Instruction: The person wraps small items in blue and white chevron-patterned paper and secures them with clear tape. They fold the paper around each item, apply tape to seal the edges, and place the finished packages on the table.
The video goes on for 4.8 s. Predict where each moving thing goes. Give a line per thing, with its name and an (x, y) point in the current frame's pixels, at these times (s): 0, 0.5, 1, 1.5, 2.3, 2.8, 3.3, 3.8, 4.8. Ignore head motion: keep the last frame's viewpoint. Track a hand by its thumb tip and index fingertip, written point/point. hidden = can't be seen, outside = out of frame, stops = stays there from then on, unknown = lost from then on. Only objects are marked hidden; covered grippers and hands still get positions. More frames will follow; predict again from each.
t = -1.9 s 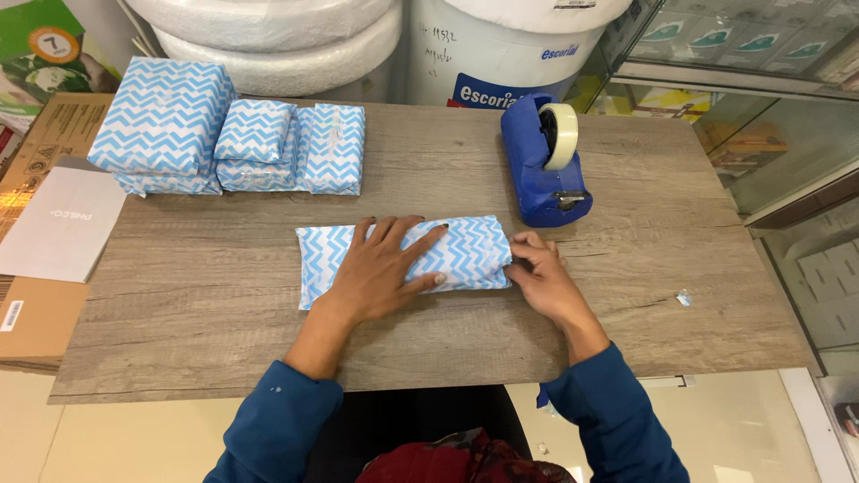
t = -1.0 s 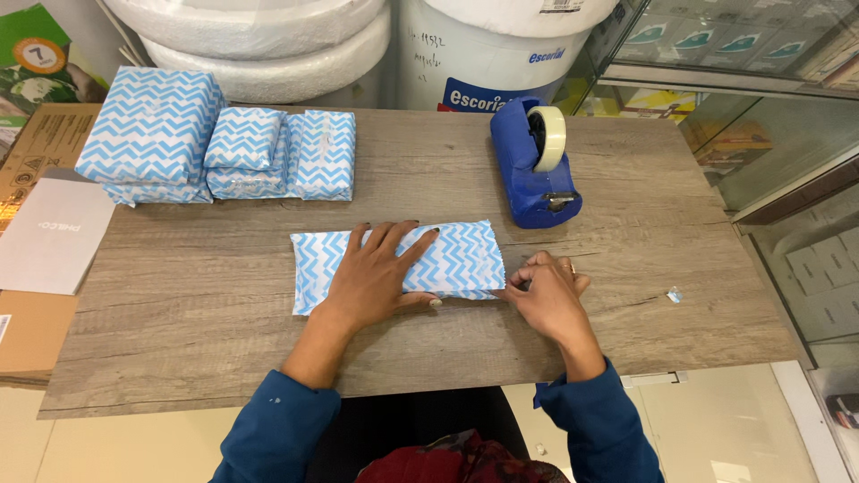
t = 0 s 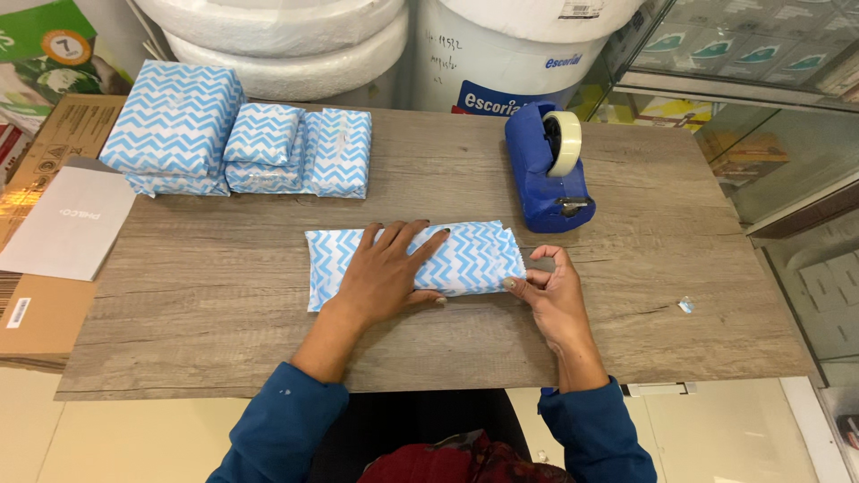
strip of clear tape: hidden hidden hidden (591, 180) (583, 219) (580, 235) (574, 254) (530, 283) (484, 282)
left hand: (441, 298)/(445, 233) (460, 289)/(450, 226) (513, 265)/(508, 202) (550, 208)/(550, 200) (553, 210)/(552, 200) (571, 223)/(562, 189) (558, 249)/(557, 247) (509, 259)/(537, 283) (453, 289)/(457, 230)
right hand: (505, 279)/(533, 256) (505, 277)/(528, 248) (620, 185)/(621, 192) (599, 176)/(592, 187) (587, 211)/(576, 236) (599, 214)/(582, 240) (591, 255)/(561, 253) (541, 292)/(552, 278) (494, 302)/(482, 278)

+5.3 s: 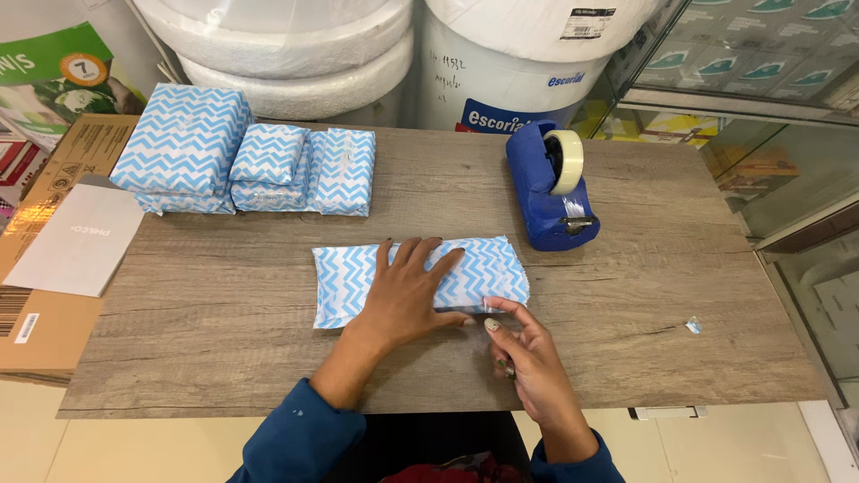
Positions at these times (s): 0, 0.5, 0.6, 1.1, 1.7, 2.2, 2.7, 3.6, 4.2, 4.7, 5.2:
left hand: (467, 322)/(458, 253) (465, 304)/(461, 252) (462, 305)/(462, 254) (454, 308)/(462, 253) (468, 314)/(460, 252) (467, 307)/(459, 247) (467, 309)/(460, 249) (483, 313)/(459, 253) (476, 317)/(461, 252) (476, 305)/(460, 261) (374, 331)/(360, 319)
right hand: (489, 324)/(484, 303) (496, 312)/(501, 306) (492, 312)/(497, 307) (494, 312)/(498, 312) (485, 309)/(488, 310) (488, 307)/(492, 305) (494, 331)/(475, 312) (475, 310)/(523, 263) (489, 300)/(525, 256) (634, 331)/(637, 332) (579, 402)/(611, 401)

